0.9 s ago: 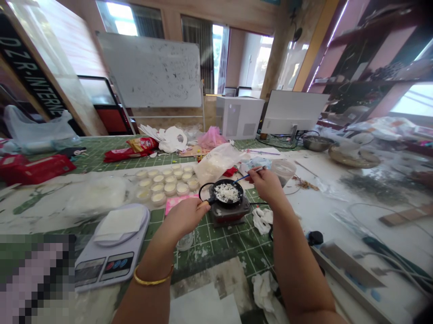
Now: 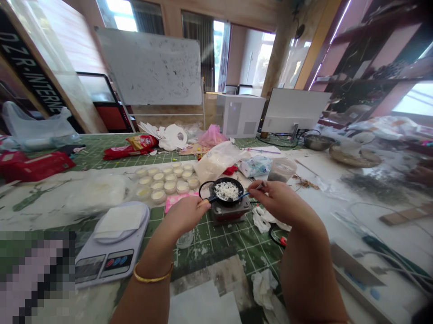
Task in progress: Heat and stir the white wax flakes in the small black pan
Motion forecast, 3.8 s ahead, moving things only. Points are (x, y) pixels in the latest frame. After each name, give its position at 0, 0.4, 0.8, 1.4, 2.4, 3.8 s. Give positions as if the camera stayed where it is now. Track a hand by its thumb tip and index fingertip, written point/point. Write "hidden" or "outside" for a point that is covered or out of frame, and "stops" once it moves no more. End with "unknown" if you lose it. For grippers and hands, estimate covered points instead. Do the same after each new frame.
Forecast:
thin blue metal stirring spoon: (249, 192) (239, 187) (238, 188) (237, 184) (231, 180) (233, 178)
right hand: (252, 189)/(249, 194) (236, 189)/(230, 189) (237, 192)/(232, 194) (237, 185)/(232, 189) (233, 180)/(228, 181) (234, 179)/(230, 180)

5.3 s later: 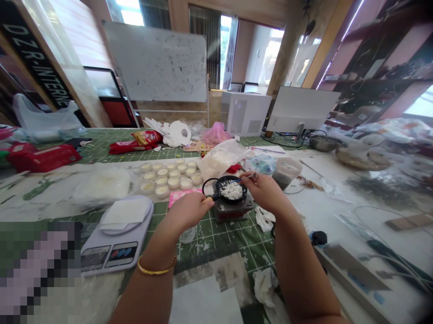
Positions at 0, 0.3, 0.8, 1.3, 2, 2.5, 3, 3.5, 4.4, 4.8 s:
thin blue metal stirring spoon: (244, 176) (244, 178) (242, 176) (241, 181) (246, 180) (245, 181) (248, 184) (253, 184) (241, 191) (244, 188)
right hand: (243, 177)/(239, 179) (245, 178)/(240, 180) (243, 177)/(238, 177) (242, 179)/(237, 181) (249, 179)/(245, 182) (244, 179)/(240, 181) (249, 182)/(247, 186) (256, 180)/(255, 188) (243, 188)/(241, 196) (247, 187)/(245, 194)

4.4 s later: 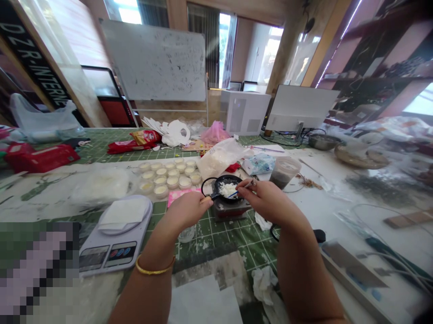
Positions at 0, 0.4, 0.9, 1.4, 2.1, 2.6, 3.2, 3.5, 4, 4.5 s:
thin blue metal stirring spoon: (240, 190) (243, 187) (253, 182) (248, 182) (249, 187) (240, 188) (242, 187) (249, 184) stops
right hand: (242, 188)/(240, 195) (246, 186)/(244, 193) (254, 177)/(252, 186) (250, 181)/(249, 188) (249, 183)/(250, 192) (243, 188)/(239, 192) (244, 186)/(242, 193) (250, 181)/(249, 190) (251, 178)/(248, 184) (251, 181)/(249, 186)

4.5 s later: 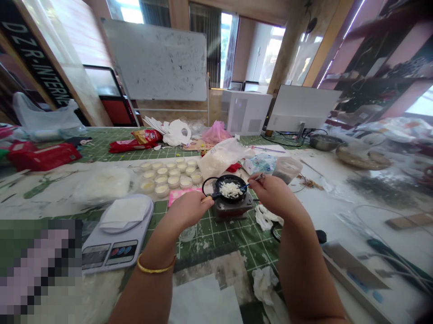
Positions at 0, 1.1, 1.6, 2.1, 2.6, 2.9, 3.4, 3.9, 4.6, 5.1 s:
thin blue metal stirring spoon: (250, 183) (242, 185) (234, 185) (242, 179) (244, 181) (245, 181) (244, 185) (243, 182) (245, 180) (242, 182)
right hand: (252, 180)/(250, 186) (243, 182)/(240, 189) (237, 184)/(234, 188) (241, 178)/(236, 180) (246, 179)/(242, 182) (246, 180)/(243, 185) (246, 183)/(244, 190) (243, 181)/(239, 184) (247, 180)/(243, 186) (243, 180)/(240, 184)

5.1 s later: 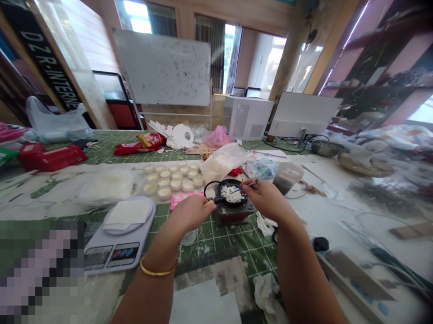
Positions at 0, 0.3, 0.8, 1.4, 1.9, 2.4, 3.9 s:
right hand: (245, 185)/(242, 189) (249, 183)/(244, 186) (246, 182)/(241, 185) (246, 184)/(241, 186) (241, 185)/(236, 187) stops

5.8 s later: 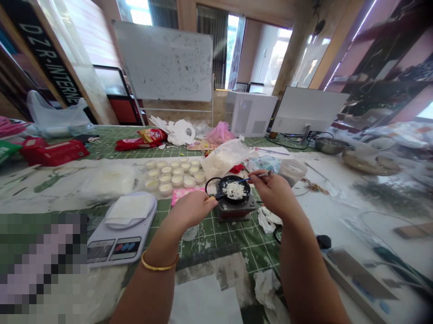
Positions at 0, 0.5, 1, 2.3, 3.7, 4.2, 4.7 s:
right hand: (251, 177)/(247, 182) (245, 181)/(241, 184) (245, 182)/(242, 186) (245, 178)/(241, 179) (261, 177)/(258, 185) (258, 181)/(255, 188) (261, 179)/(259, 188)

